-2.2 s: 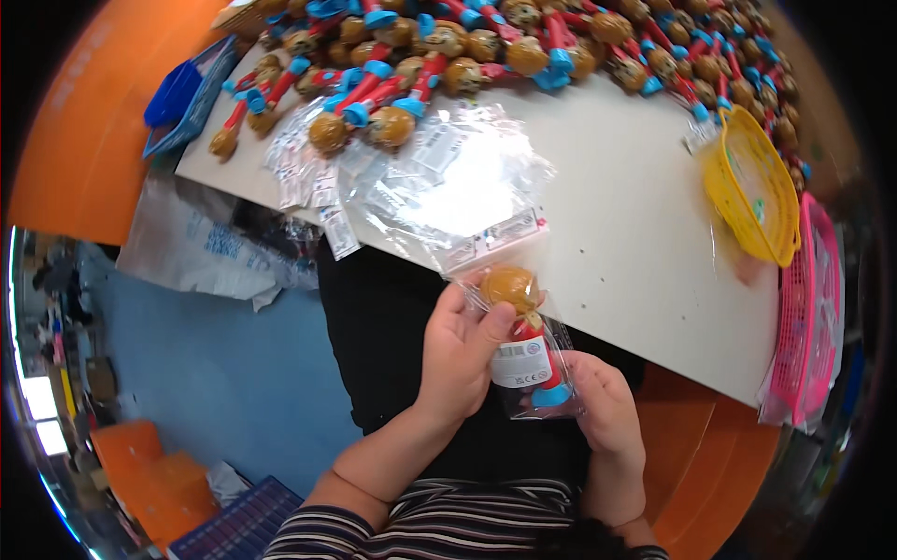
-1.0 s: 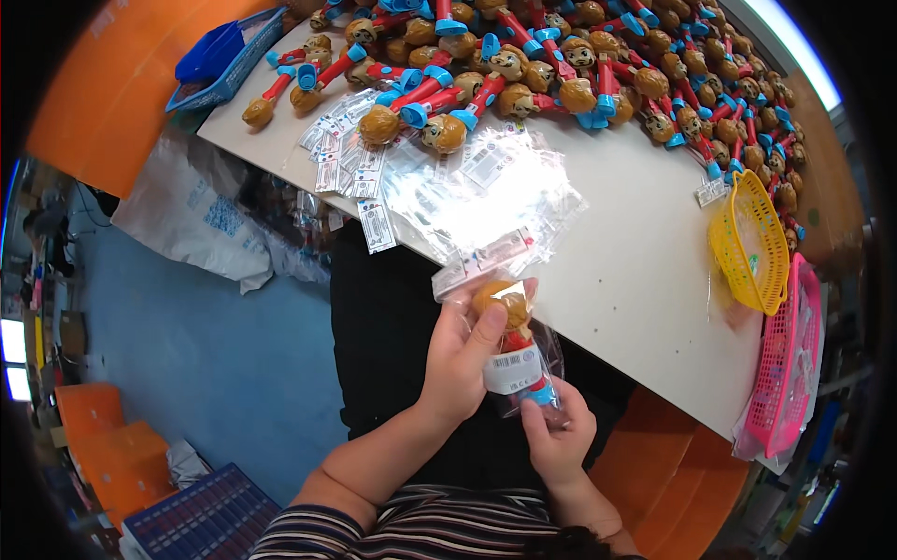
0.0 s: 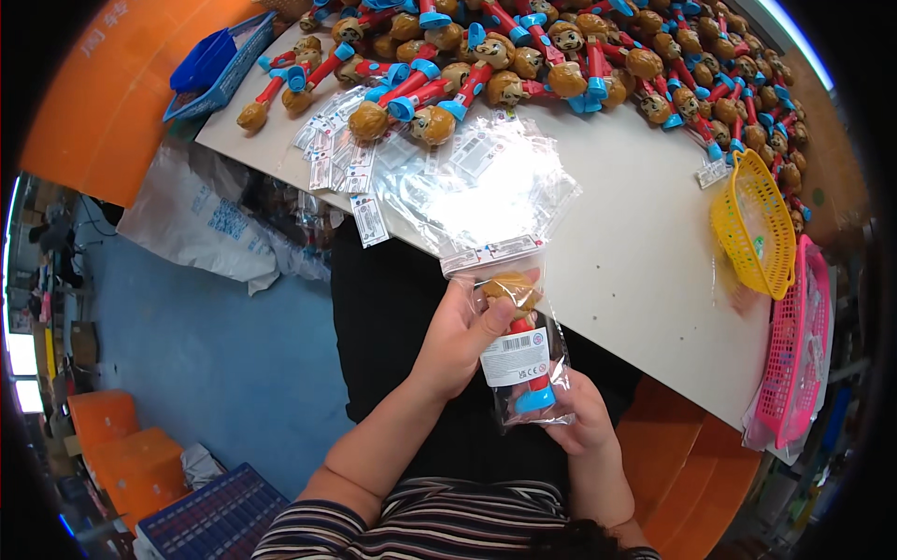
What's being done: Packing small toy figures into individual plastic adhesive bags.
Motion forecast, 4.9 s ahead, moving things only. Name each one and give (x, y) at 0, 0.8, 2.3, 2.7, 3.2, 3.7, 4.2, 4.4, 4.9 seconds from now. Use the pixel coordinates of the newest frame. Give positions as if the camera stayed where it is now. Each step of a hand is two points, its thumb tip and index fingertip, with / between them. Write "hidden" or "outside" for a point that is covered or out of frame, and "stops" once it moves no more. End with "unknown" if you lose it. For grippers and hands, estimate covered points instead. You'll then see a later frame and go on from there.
toy figure in clear bag: (517, 332) (522, 346) (517, 341) (524, 340) (528, 339) (547, 336) (534, 327) (531, 322) (533, 341)
left hand: (506, 298)/(507, 256) (516, 334)/(509, 280) (497, 303)/(507, 275) (502, 305)/(515, 283) (532, 306)/(545, 272) (535, 294)/(540, 276) (510, 278)/(516, 263) (500, 277)/(521, 268) (503, 287)/(468, 233)
right hand: (561, 376)/(517, 363) (523, 413)/(515, 387) (543, 366)/(534, 350) (531, 396)/(530, 356) (530, 408)/(518, 370) (539, 405)/(556, 364) (589, 381)/(553, 353) (580, 376)/(537, 357) (551, 400)/(549, 365)

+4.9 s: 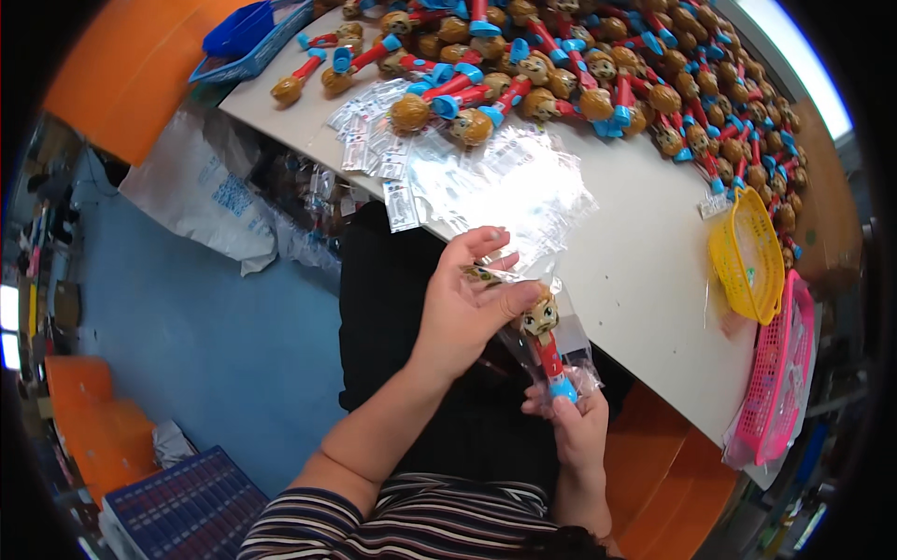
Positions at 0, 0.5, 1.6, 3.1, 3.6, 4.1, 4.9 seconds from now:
toy figure in clear bag: (545, 339) (519, 322) hidden hidden hidden hidden hidden
red toy figure with brown head: (624, 88) (624, 88) (624, 88) (624, 88) (624, 88) (634, 124) (596, 282)
left hand: (528, 282)/(496, 231) (507, 250)/(485, 232) (296, 122)/(294, 119) (545, 266)/(544, 248) (540, 275)/(544, 268) (542, 272)/(544, 262) (549, 255)/(556, 238)
right hand: (553, 399)/(552, 366) (534, 398)/(529, 367) (482, 382)/(479, 363) (573, 253)/(587, 246) (634, 136)/(646, 117) (637, 161)/(638, 148) (623, 321)/(628, 296)

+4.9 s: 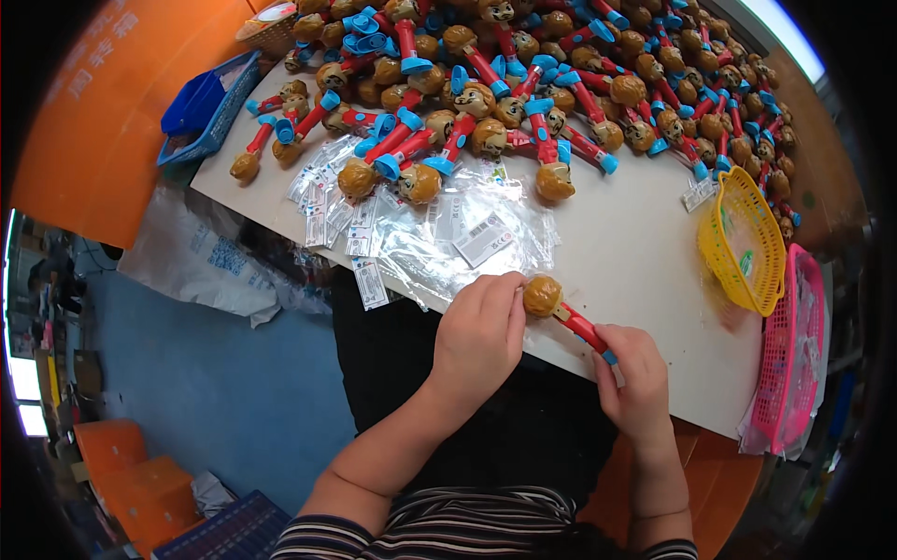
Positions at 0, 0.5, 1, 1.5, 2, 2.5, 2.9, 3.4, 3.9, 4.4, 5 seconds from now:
red toy figure with brown head: (569, 316) (569, 316) (544, 316) (548, 324) (551, 325) (551, 318) (547, 307) (542, 293) (539, 274) stops
clear adhesive bag with label: (469, 252) (470, 251) (468, 269) (471, 264) (494, 262) (532, 261) (532, 263) (530, 265) (532, 268) (535, 272) (537, 274)
left hand: (517, 297)/(520, 281) (526, 318)/(536, 298) (531, 332)/(547, 312) (529, 327)/(539, 307) (536, 337)/(543, 314) (551, 353)/(563, 336) (554, 360)/(565, 343) (552, 365)/(562, 347) (544, 369)/(557, 353) (531, 377)/(533, 368) (556, 389)/(563, 365)
right hand: (604, 349)/(604, 326) (591, 351)/(597, 327) (572, 349)/(571, 326) (576, 367)/(592, 333) (589, 370)/(592, 345) (565, 379)/(592, 373) (556, 369)/(584, 369) (552, 358)/(572, 364) (547, 339)/(577, 299) (579, 364)/(589, 341) (579, 359)/(581, 344)

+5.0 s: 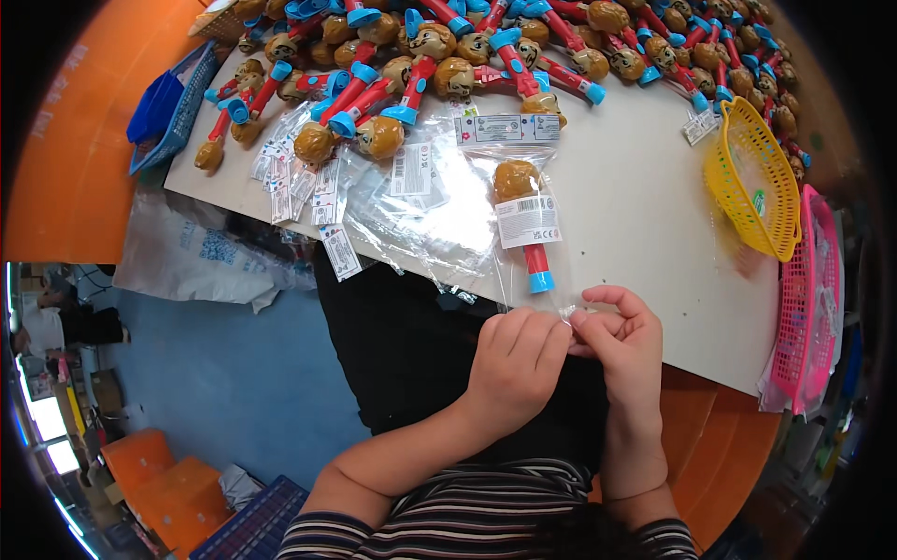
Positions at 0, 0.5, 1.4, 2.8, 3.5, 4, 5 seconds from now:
red toy figure with brown head: (528, 227) (531, 228) (536, 232) (557, 251) (562, 259) (569, 253) (418, 295)
clear adhesive bag with label: (526, 221) (528, 224) (536, 231) (556, 238) (560, 246) (566, 238) (405, 272)
thin adhesive backing strip: (568, 315) (504, 340) hidden hidden hidden hidden hidden
left hand: (558, 350)/(563, 322) (470, 339)/(465, 340) (498, 348)/(522, 332) (519, 302)/(517, 308) (517, 325)/(502, 305) (468, 327)/(540, 257) (348, 297)/(365, 278)
right hand: (581, 313)/(583, 296) (590, 310)/(602, 311) (597, 325)/(593, 315) (604, 326)/(596, 329) (608, 328)/(602, 325) (555, 352)/(561, 330) (780, 206)/(778, 191)

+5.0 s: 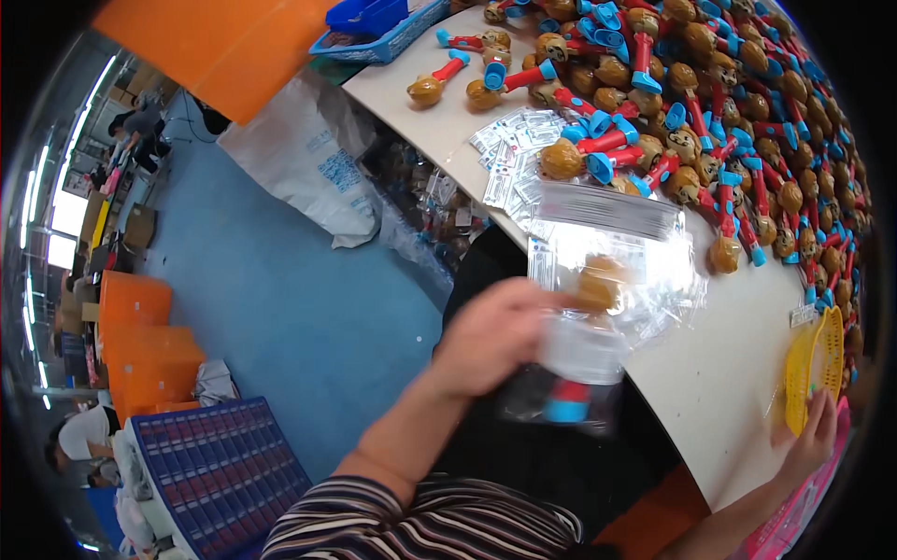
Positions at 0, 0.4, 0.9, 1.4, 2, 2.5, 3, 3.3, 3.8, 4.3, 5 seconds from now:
red toy figure with brown head: (726, 224) (726, 224) (726, 224) (726, 224) (726, 224) (726, 224) (744, 244) (681, 386) (667, 398) (669, 389) (671, 382)
clear adhesive bag with label: hidden hidden hidden (620, 278) (624, 285) (606, 282) (609, 278) (617, 284) (622, 289) (635, 297) (688, 315)
left hand: (538, 316)/(557, 307) (401, 183)/(407, 187) (656, 280)/(660, 254) (642, 324)/(649, 302) (648, 364)/(655, 346) (635, 362)/(640, 353) (629, 360)/(634, 354) (642, 361)/(646, 354) (646, 352)/(644, 346) (656, 367)/(663, 362) (668, 396)/(676, 390)
right hand: (820, 401)/(824, 389) (742, 384)/(746, 377) (702, 376)/(706, 372) (693, 319)/(678, 314) (671, 338)/(671, 364) (733, 306)/(742, 286) (750, 283)/(762, 276) (692, 420)/(709, 396) (666, 430)/(688, 411) (662, 424)/(684, 404) (663, 442)/(688, 429)

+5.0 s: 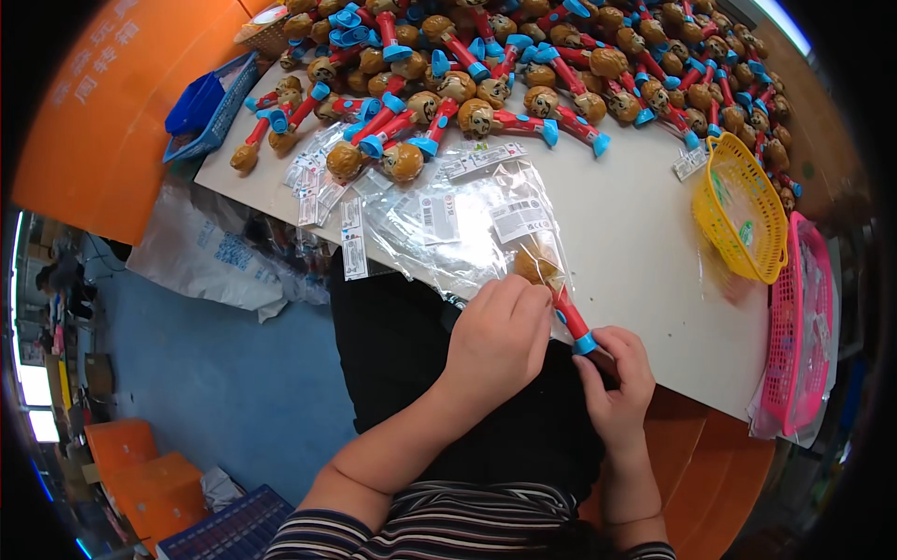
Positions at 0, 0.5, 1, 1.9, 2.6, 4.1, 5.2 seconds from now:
red toy figure with brown head: (559, 297) (545, 266) (557, 277) hidden (554, 215) (551, 219) (568, 233)
clear adhesive bag with label: (517, 224) (520, 227) (542, 233) (527, 198) (544, 207) (547, 219) (565, 226)
left hand: (544, 311)/(544, 300) (544, 315)/(549, 302) (553, 316)/(554, 305) (562, 269)/(569, 239) (566, 264)/(572, 223) (552, 292)/(557, 277) (539, 317)/(534, 305)
right hand: (581, 358)/(597, 333) (567, 331)/(591, 309) (562, 339)/(577, 331) (555, 301)/(567, 291) (589, 271)/(584, 279) (573, 278)/(589, 245) (602, 300)/(609, 293)

